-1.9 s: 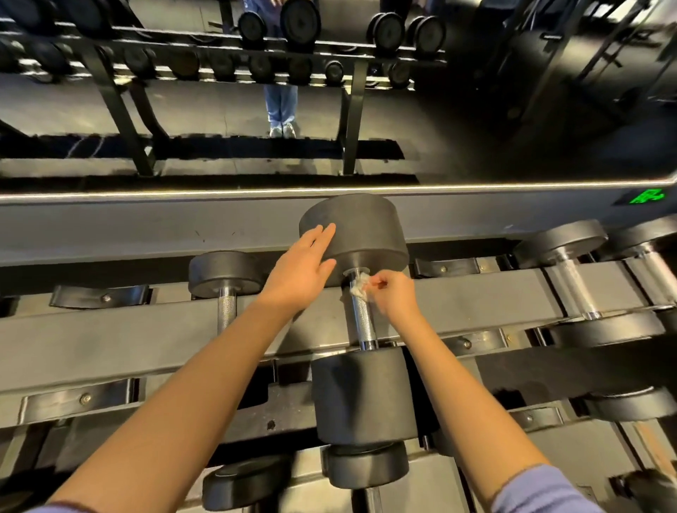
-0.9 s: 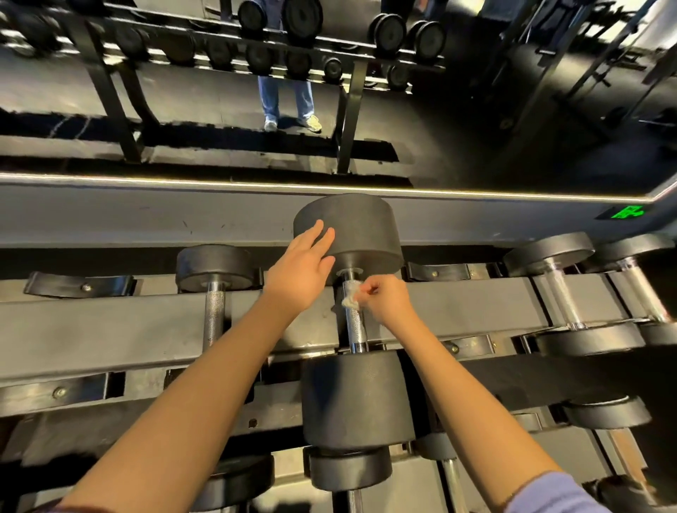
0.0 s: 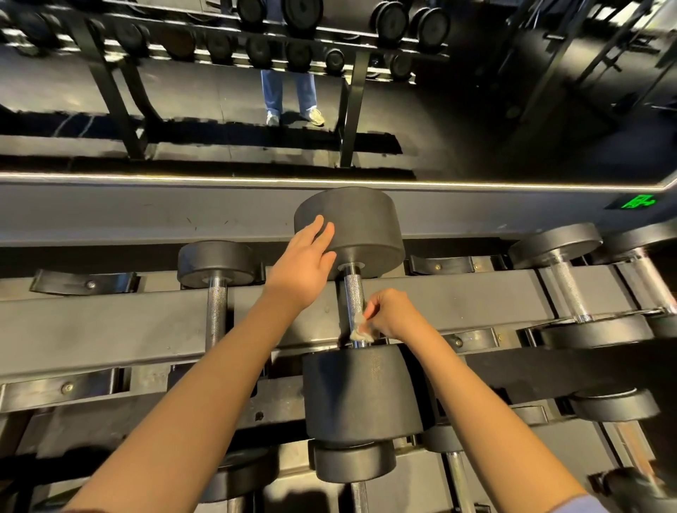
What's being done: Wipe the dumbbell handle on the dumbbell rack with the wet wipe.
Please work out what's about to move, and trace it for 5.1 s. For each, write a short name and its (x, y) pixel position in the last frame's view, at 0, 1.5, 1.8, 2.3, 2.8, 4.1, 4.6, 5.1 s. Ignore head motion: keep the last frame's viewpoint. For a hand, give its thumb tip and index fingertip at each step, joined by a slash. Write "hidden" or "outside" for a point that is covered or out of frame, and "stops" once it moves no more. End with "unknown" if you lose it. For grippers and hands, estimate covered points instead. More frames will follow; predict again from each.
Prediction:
small white wet wipe: (361, 335) (347, 299) (348, 302) (350, 317) (347, 307) outside (353, 502) (352, 489)
left hand: (332, 249)/(329, 218) (348, 286)/(351, 290) (349, 289)/(350, 293) (352, 305)/(349, 310) (350, 294)/(344, 302) outside (346, 500)/(350, 488) (353, 489)/(350, 478)
right hand: (365, 328)/(366, 322) (389, 310)/(380, 310) (389, 311)/(380, 312) (390, 310)/(381, 324) (392, 312)/(382, 333) outside outside outside

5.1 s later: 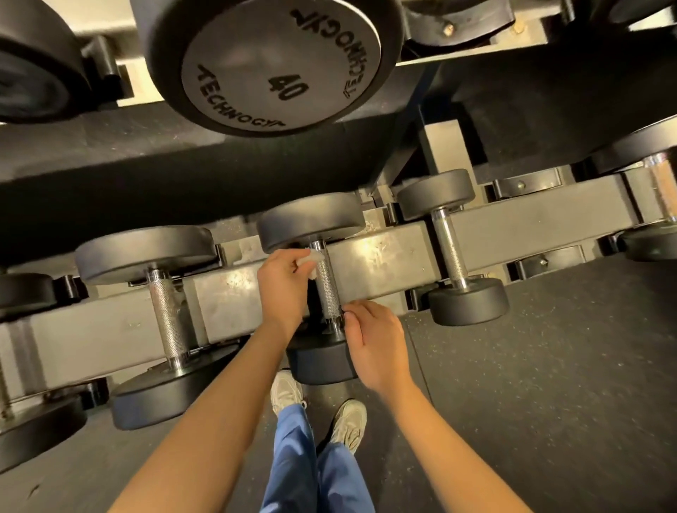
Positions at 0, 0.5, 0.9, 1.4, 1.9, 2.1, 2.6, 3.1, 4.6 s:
small white wet wipe: (311, 260) (313, 260) (322, 282) (320, 292) (335, 293) (334, 283) (329, 250) (330, 260) (456, 253)
left hand: (311, 258)/(307, 250) (312, 255)/(312, 254) (324, 274)/(324, 277) (319, 285)/(320, 286) (328, 290)/(330, 282) (300, 261)/(303, 250) (295, 247)/(290, 218) (296, 247)/(290, 218) (419, 221)/(435, 184)
right hand: (352, 310)/(342, 312) (352, 312)/(342, 314) (352, 312)/(341, 317) (352, 311)/(341, 314) (333, 306)/(327, 283) (342, 288)/(338, 280) (332, 252)/(335, 238) (330, 264)/(332, 259) (462, 261)/(460, 256)

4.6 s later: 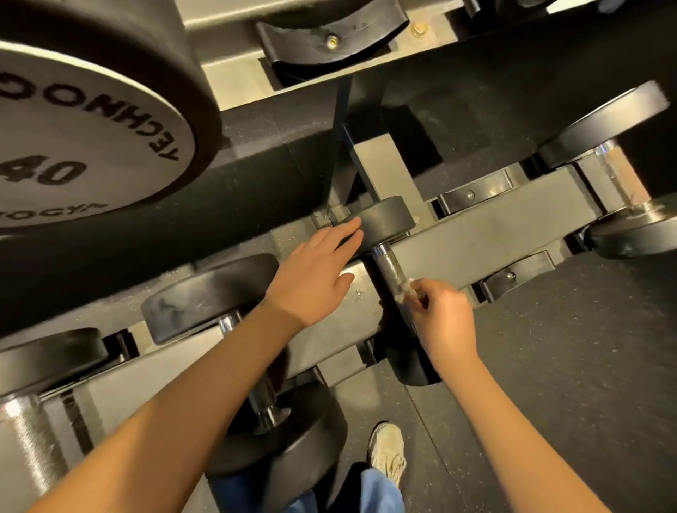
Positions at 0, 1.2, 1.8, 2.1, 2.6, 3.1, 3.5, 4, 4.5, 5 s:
small white wet wipe: (405, 292) (397, 275) (389, 260) (406, 303) (406, 294) (393, 291) (389, 281) (390, 291) (406, 320) (481, 212)
left hand: (350, 268)/(361, 222) (350, 269)/(357, 229) (349, 272)/(357, 231) (351, 270)/(356, 228) (395, 287)/(395, 278) (391, 290)/(388, 280) (389, 276)/(385, 272) (393, 287)/(393, 288) (407, 317)/(405, 321) (489, 211)/(489, 211)
right hand: (413, 300)/(410, 295) (402, 272)/(401, 262) (396, 259)/(394, 247) (411, 310)/(406, 299) (419, 298)/(411, 282) (425, 307)/(417, 287) (430, 305)/(416, 288) (432, 304)/(418, 289) (434, 308)/(421, 310) (556, 227)/(528, 225)

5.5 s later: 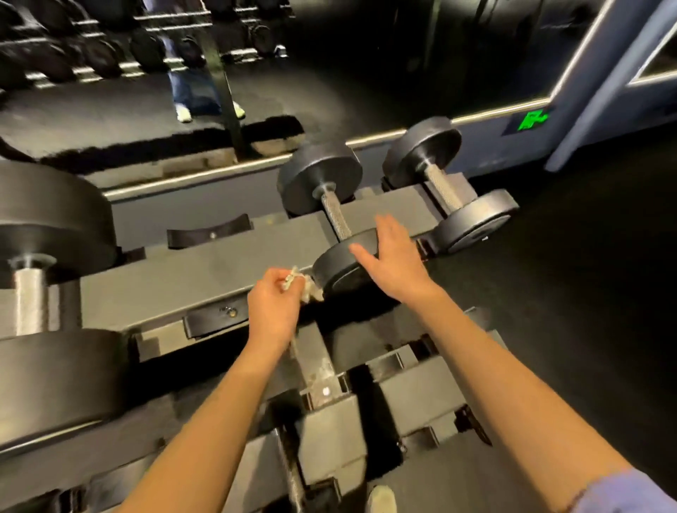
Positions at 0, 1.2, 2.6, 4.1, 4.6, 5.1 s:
small white wet wipe: (303, 286) (329, 201) (327, 195) (360, 203) (339, 204) (333, 193)
left hand: (297, 276)/(296, 277) (335, 203)/(328, 201) (332, 198)/(328, 199) (319, 168)/(318, 164) (314, 179)/(310, 158) (313, 181)/(310, 157)
right hand: (353, 242)/(379, 213) (347, 243)/(375, 215) (348, 241)/(373, 214) (356, 195)/(359, 190) (340, 207)/(342, 205) (340, 195)/(337, 196)

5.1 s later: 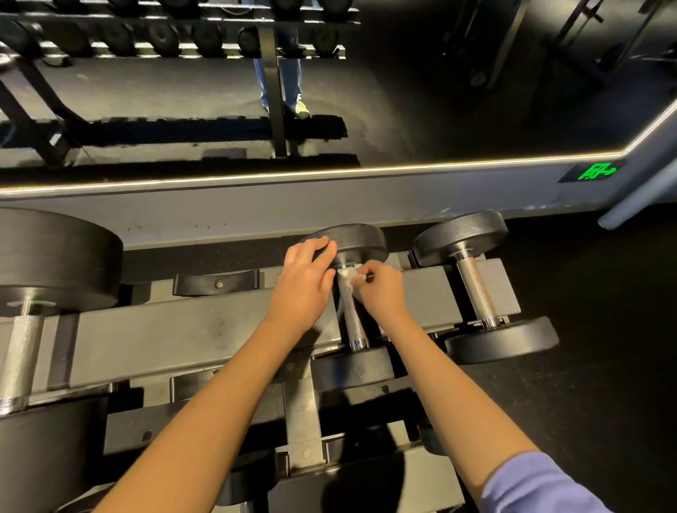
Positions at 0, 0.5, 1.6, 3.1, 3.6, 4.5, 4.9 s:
small white wet wipe: (351, 276) (355, 292) (366, 316) (470, 269) (481, 300) (487, 288) (478, 287)
left hand: (329, 269)/(332, 241) (327, 270)/(332, 242) (333, 273)/(332, 241) (442, 322)/(417, 294) (434, 319)/(420, 289) (465, 286)/(457, 282) (484, 288)/(481, 283)
right hand: (358, 279)/(354, 280) (358, 292)/(361, 293) (370, 319)/(373, 313) (479, 268)/(475, 270) (485, 293)/(486, 291) (490, 288)/(492, 277) (484, 290)/(478, 277)

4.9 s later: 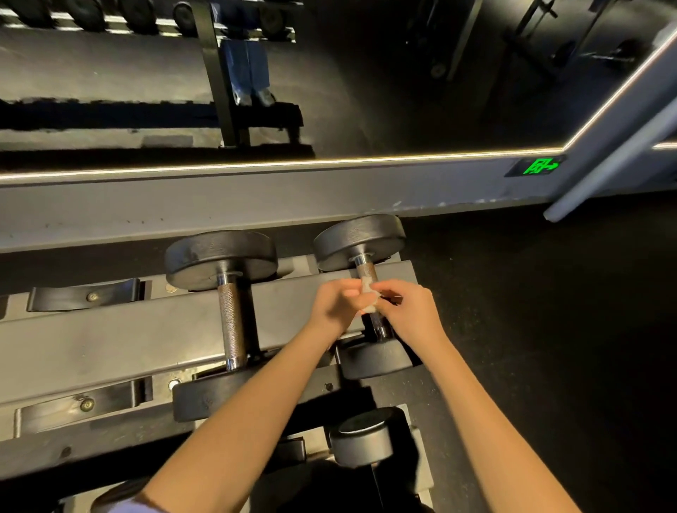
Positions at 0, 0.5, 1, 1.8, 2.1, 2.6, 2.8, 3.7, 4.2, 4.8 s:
small white wet wipe: (369, 295) (365, 295) (373, 298) (379, 320) (381, 328) (350, 375) (358, 430) (376, 461) (383, 479) (388, 498)
left hand: (376, 296)/(372, 292) (364, 302)/(367, 301) (367, 301)/(367, 292) (372, 310)/(375, 306) (377, 328)/(380, 325) (342, 382)/(345, 368) (354, 439)/(354, 424) (375, 472)/(370, 464) (385, 487)/(381, 480) (391, 507)/(389, 507)
right hand: (375, 299)/(370, 285) (397, 295)/(393, 300) (404, 297)/(395, 315) (411, 299)/(402, 322) (408, 301)/(399, 327) (405, 381)/(425, 344) (411, 441)/(416, 408) outside stops

